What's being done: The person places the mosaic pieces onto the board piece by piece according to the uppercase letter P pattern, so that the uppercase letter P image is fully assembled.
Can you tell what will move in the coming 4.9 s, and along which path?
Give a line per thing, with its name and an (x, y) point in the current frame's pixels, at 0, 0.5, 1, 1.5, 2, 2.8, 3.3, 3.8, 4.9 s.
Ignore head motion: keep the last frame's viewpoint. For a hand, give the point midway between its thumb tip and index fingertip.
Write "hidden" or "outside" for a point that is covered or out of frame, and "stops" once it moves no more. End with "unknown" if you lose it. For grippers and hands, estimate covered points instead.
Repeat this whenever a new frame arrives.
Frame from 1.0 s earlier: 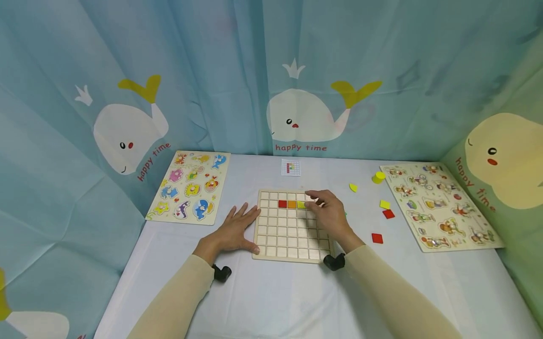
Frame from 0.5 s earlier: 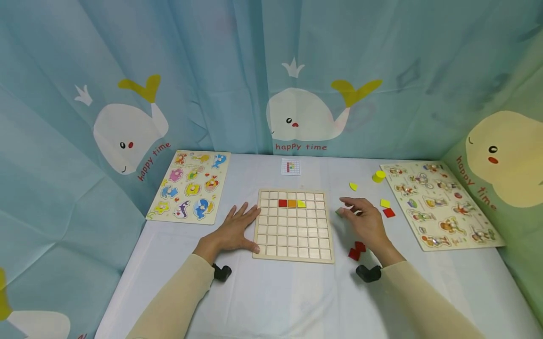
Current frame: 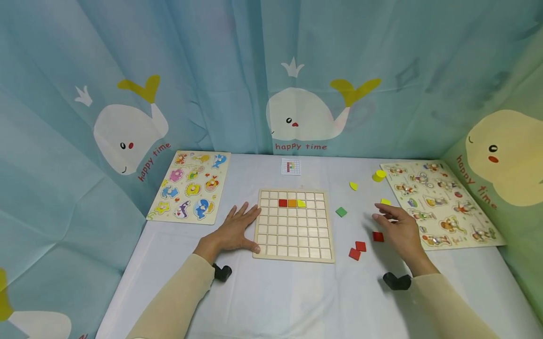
red square mosaic tile: (378, 237) (377, 236) (377, 235) (376, 233) (378, 229) (379, 223) (369, 218) (354, 211) (303, 204)
right hand: (386, 210) (391, 230) (390, 236) (390, 236) (391, 232) (394, 224) (383, 218) (369, 210) (316, 205)

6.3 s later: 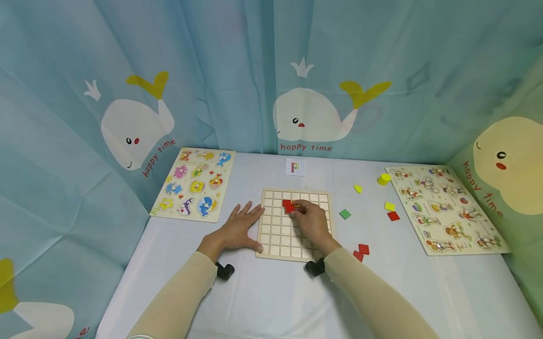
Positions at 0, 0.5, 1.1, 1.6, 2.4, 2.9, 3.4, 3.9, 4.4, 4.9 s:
right hand: (302, 209) (298, 211) (298, 212) (298, 211) (300, 207) (316, 203) (357, 211) (373, 233) (372, 248) (376, 243)

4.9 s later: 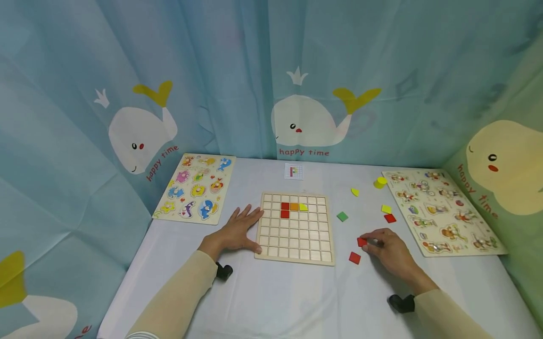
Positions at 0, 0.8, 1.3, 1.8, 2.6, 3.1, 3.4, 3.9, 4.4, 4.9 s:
red square mosaic tile: (362, 242) (367, 234) (371, 228) (371, 225) (356, 216) (340, 209) (325, 207) (302, 209) (288, 218) (285, 221)
right hand: (373, 244) (380, 236) (383, 231) (384, 227) (371, 216) (353, 209) (338, 207) (315, 209) (300, 217) (296, 222)

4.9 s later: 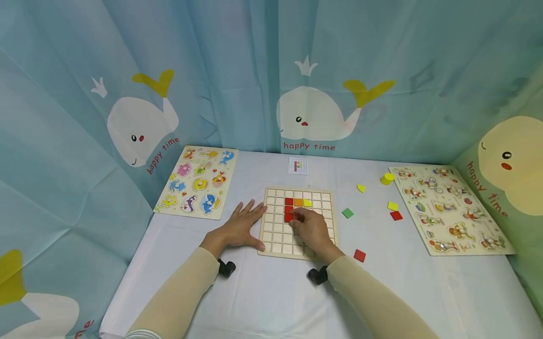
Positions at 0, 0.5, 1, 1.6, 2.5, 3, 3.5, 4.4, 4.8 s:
red square mosaic tile: (360, 255) (360, 255) (360, 255) (360, 255) (360, 255) (360, 255) (356, 250) (365, 232) (372, 226)
right hand: (300, 218) (300, 219) (300, 219) (301, 215) (346, 226) (363, 250) (368, 249) (379, 234) (383, 228)

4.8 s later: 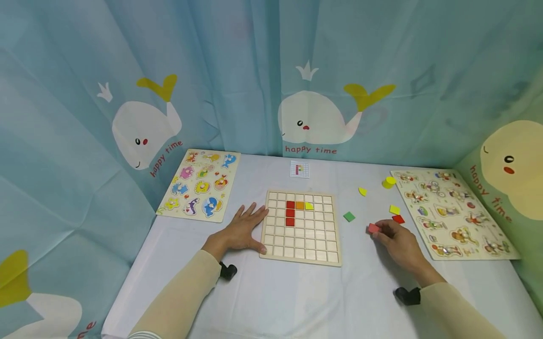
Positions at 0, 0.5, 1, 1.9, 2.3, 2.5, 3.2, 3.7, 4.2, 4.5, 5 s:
red square mosaic tile: (373, 229) (375, 226) (369, 222) (335, 216) (318, 216) (309, 219) (293, 226) (290, 230) stops
right hand: (385, 231) (387, 228) (381, 223) (348, 217) (331, 217) (321, 221) (305, 228) stops

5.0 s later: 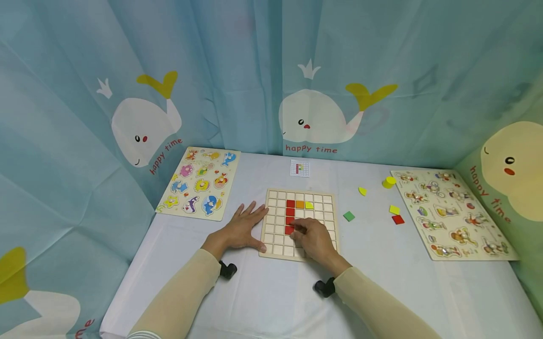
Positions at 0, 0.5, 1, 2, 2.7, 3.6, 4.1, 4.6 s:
red square mosaic tile: (398, 219) (398, 219) (398, 219) hidden (377, 224) (374, 225) (375, 225) (380, 221)
right hand: (302, 230) (304, 226) (329, 211) (408, 209) (395, 217) (387, 229) (387, 228) (392, 223)

